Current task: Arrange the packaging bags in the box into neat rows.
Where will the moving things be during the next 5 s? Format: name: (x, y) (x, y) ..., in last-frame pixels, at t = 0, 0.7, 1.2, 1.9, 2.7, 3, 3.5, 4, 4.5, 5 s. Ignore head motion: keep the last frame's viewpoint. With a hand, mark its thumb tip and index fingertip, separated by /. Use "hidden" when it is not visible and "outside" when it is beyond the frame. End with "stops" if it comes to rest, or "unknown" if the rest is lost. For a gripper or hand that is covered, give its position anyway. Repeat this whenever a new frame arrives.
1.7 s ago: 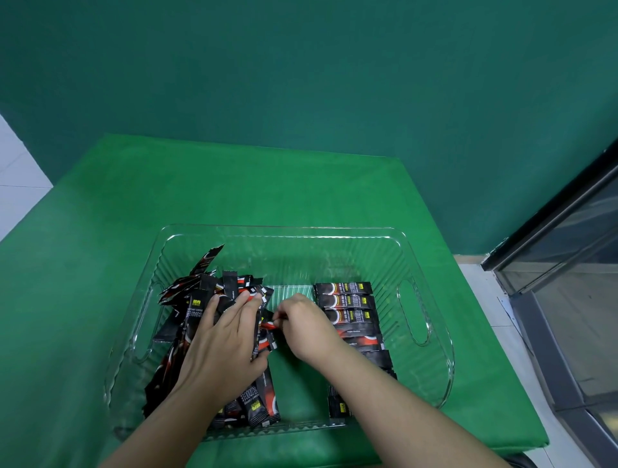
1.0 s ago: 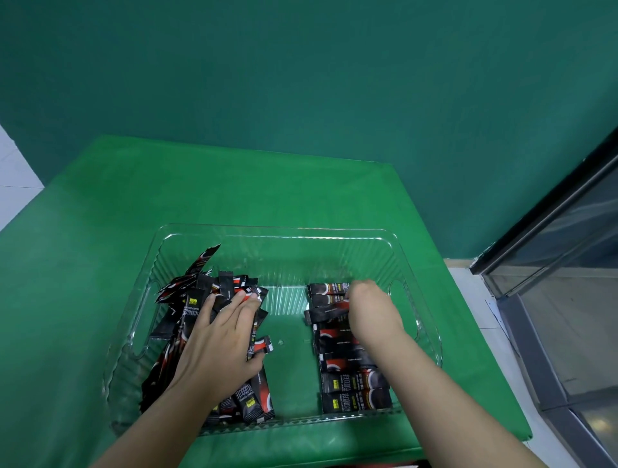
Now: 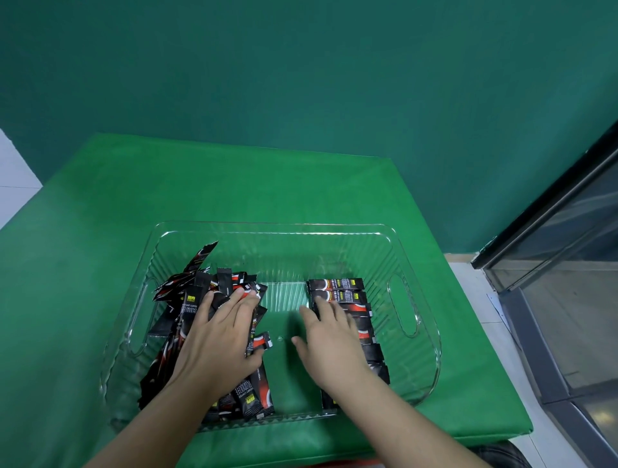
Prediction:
black and red coffee sachet: (260, 342) (261, 345) (330, 318) (343, 322) stops
black and red coffee sachet: (262, 386) (262, 386) (262, 386) (262, 386) (262, 386) (271, 384) (313, 324) (340, 323) (340, 327) (345, 339)
left hand: (258, 357)/(250, 304) (260, 361)/(247, 304) (259, 365)/(248, 305) (259, 362)/(246, 305) (255, 363)/(247, 305) (251, 355)/(247, 303) (244, 353)/(246, 304) stops
right hand: (294, 333)/(303, 299) (282, 338)/(273, 333) (373, 314)/(353, 299) (295, 352)/(307, 313) (267, 358)/(278, 339) (277, 369)/(280, 351) (331, 321)/(320, 323) (321, 346)/(313, 324) (321, 357)/(320, 320) (320, 364)/(333, 327)

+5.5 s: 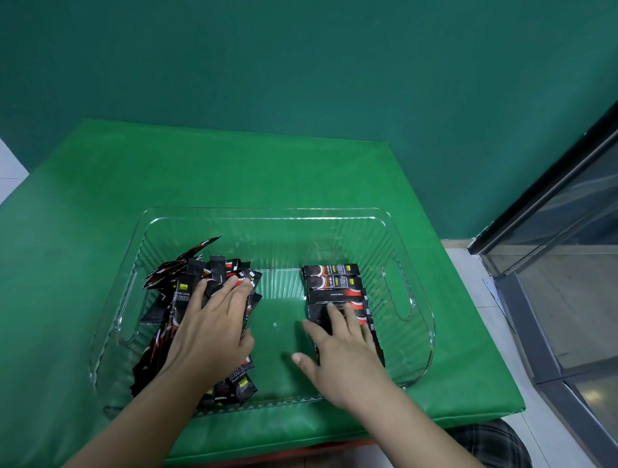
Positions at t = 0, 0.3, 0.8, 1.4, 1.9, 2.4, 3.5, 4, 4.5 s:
black coffee sachet with yellow logo: hidden hidden (237, 377) (325, 353) (331, 345) (343, 338) hidden hidden (334, 343)
black coffee sachet with yellow logo: hidden hidden hidden (281, 332) (281, 332) (281, 332) (306, 332) (329, 357) (333, 363)
left hand: (239, 341)/(241, 292) (240, 339)/(242, 291) (240, 336)/(241, 290) (240, 338)/(245, 292) (245, 331)/(253, 332) (245, 330)/(252, 331) (243, 335)/(245, 318) stops
right hand: (295, 350)/(307, 312) (293, 346)/(304, 317) (234, 392)/(250, 370) (364, 334)/(345, 334) (371, 347)/(359, 311) (313, 365)/(312, 336) (315, 329)/(317, 332) (353, 349)/(321, 338) (353, 338)/(323, 311)

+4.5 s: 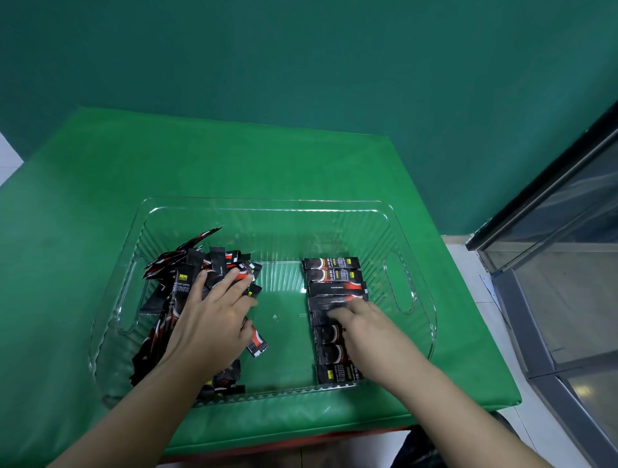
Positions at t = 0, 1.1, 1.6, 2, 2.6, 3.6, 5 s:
black and red coffee sachet: (255, 342) (253, 337) (308, 336) (332, 373) stops
left hand: (242, 326)/(245, 311) (237, 328)/(237, 268) (237, 323)/(242, 283) (238, 324)/(242, 284) (239, 322)/(243, 283) (238, 324)/(242, 283) (235, 331)/(250, 303)
right hand: (353, 331)/(323, 304) (267, 328)/(265, 318) (334, 327)/(331, 332) (348, 349)/(327, 347) (353, 355)/(302, 363) (349, 339)/(331, 319) (263, 274)/(260, 267)

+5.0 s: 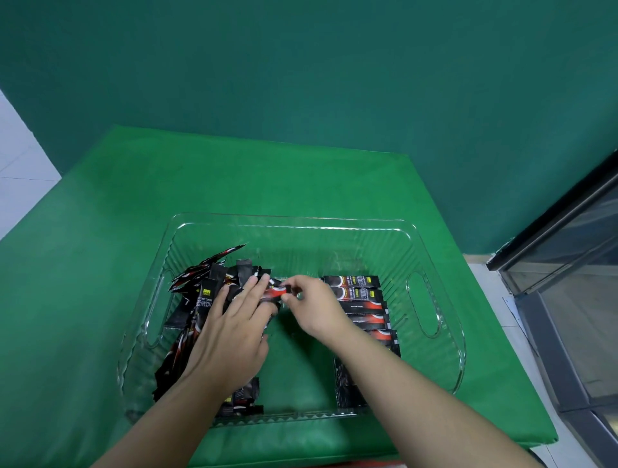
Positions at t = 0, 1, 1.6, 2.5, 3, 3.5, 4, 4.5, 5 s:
black coffee sachet with yellow logo: (274, 291) (347, 281) (347, 282) (353, 280) stops
black coffee sachet with yellow logo: hidden (270, 304) (270, 304) (270, 304) (274, 302) (288, 289) (280, 298) (338, 279) (349, 293)
left hand: (254, 348)/(269, 320) (256, 349)/(268, 330) (256, 349)/(268, 330) (259, 335)/(262, 330) (253, 343)/(259, 328) (253, 343)/(258, 328) (255, 347)/(261, 328) (256, 346)/(262, 324) (256, 347)/(262, 323)
right hand: (284, 291)/(281, 284) (359, 280)/(363, 272) (319, 303)/(321, 274) (275, 301)/(275, 281) (289, 304)/(283, 299) (301, 268)/(304, 271) (280, 290)/(288, 285) (339, 269)/(332, 266) (317, 318)/(318, 285)

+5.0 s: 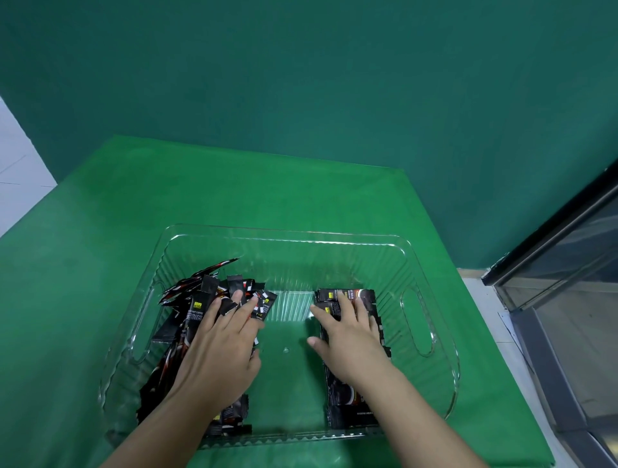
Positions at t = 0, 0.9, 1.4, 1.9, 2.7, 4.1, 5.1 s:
black coffee sachet with yellow logo: (264, 303) (264, 303) (263, 310) (267, 324) (318, 295) (340, 325) (350, 324)
right hand: (310, 333)/(312, 299) (278, 310)/(278, 297) (258, 319)/(276, 304) (283, 319)/(280, 301) (323, 320)/(311, 292) (361, 359)/(346, 339) (309, 346)/(316, 313)

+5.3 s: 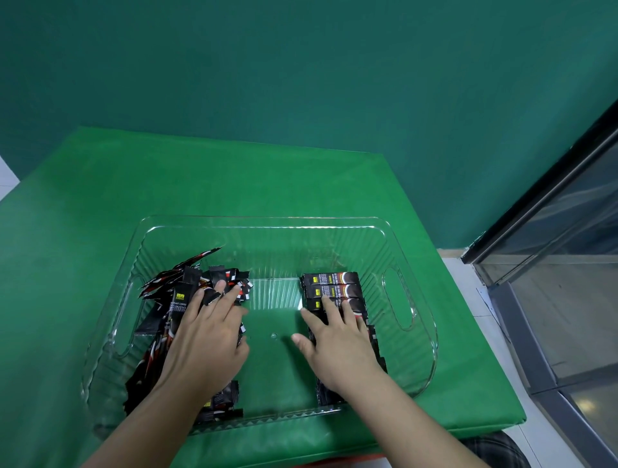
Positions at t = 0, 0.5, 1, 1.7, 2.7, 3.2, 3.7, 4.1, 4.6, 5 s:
black coffee sachet with yellow logo: hidden hidden (236, 277) (241, 279) (323, 305) (325, 319) (328, 318) (333, 318) (339, 318) (339, 318)
left hand: (234, 348)/(234, 326) (236, 346)/(235, 328) (234, 349)/(234, 327) (235, 344)/(235, 326) (235, 348)/(235, 326) (234, 347)/(235, 325) (235, 348)/(236, 326) (234, 350)/(236, 325) (234, 350)/(235, 301) (235, 348)/(230, 294)
right hand: (294, 332)/(304, 304) (296, 333)/(305, 299) (290, 327)/(302, 296) (250, 286)/(247, 269) (324, 318)/(322, 303) (346, 323)/(323, 305) (324, 326)/(298, 300) (309, 333)/(297, 308) (255, 306)/(253, 292) (255, 293)/(254, 282)

